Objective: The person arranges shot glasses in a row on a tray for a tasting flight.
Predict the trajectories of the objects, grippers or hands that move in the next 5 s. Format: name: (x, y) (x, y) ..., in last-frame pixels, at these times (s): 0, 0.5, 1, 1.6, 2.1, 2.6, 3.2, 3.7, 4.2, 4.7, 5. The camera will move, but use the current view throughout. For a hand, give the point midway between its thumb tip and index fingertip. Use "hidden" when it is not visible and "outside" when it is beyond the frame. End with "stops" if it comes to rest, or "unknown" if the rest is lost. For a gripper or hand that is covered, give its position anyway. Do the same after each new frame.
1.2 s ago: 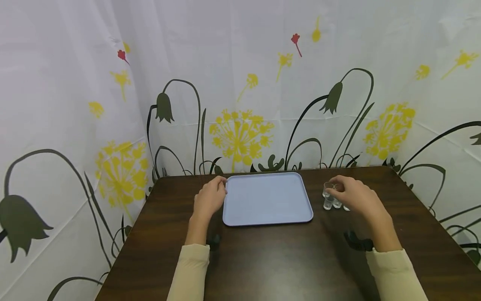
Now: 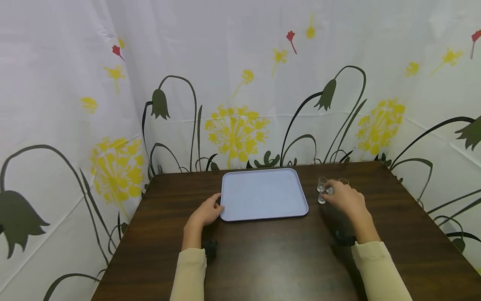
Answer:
clear shot glass: (322, 197) (322, 198) (320, 198) (304, 189) (284, 184) (270, 183) (252, 186) (240, 189) (233, 191) stops
right hand: (313, 192) (313, 192) (311, 192) (295, 184) (277, 180) (261, 179) (242, 181) (230, 186) (222, 187) stops

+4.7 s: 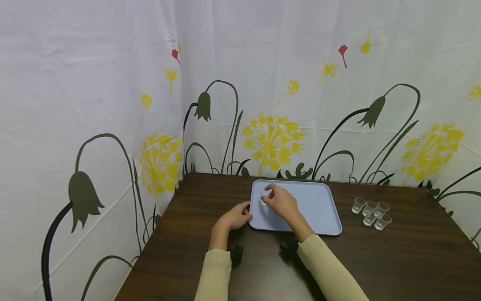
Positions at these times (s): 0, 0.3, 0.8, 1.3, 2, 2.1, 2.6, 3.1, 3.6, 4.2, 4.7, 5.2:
clear shot glass: (358, 205) (358, 205) (358, 205) (358, 205) (358, 205) (358, 205) (358, 206) (358, 205) (357, 201) (345, 195) (319, 195) (299, 198)
right hand: (253, 192) (255, 193) (271, 194) (298, 194) (348, 192) (351, 194) (349, 200) (349, 200) (349, 195) (335, 189) (308, 189) (288, 191)

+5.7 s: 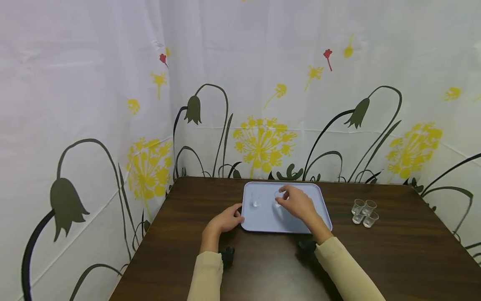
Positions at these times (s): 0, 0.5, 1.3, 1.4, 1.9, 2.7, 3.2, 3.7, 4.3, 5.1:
clear shot glass: (279, 200) (271, 201) (267, 201) stops
right hand: (268, 194) (261, 197) (257, 196) (257, 196) (256, 197) (292, 197) (327, 207) (348, 213) (347, 213) (342, 209)

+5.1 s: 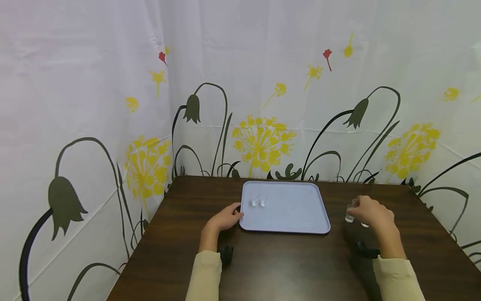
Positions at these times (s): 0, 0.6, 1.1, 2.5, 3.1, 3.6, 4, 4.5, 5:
clear shot glass: (351, 214) (328, 205) (308, 201) (280, 200) (274, 200) stops
right hand: (341, 208) (315, 202) (296, 196) (270, 196) (266, 197) (266, 197) (266, 197) (274, 194) (300, 194)

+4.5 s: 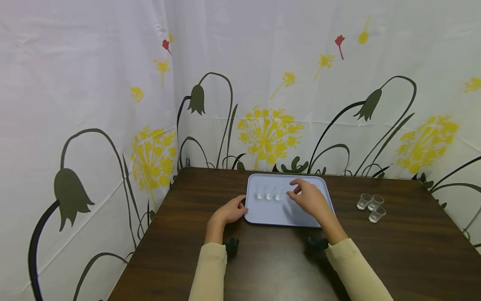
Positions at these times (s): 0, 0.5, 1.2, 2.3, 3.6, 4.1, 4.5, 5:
clear shot glass: (377, 215) (377, 215) (377, 215) (378, 216) (377, 215) (367, 203) (356, 195) (338, 192)
right hand: (279, 188) (307, 188) (362, 190) (365, 207) (365, 210) (357, 195) (343, 191) (324, 189)

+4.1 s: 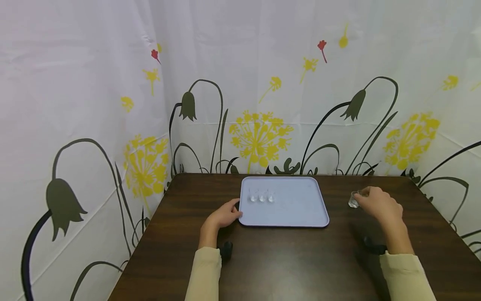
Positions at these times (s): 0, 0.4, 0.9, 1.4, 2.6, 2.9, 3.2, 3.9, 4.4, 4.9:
clear shot glass: (356, 200) (346, 193) (328, 191) (313, 192) (289, 195) (285, 196) (282, 195) stops
right hand: (347, 193) (333, 189) (315, 189) (300, 188) (276, 192) (273, 191) (271, 191) (273, 191) (294, 190) (317, 186)

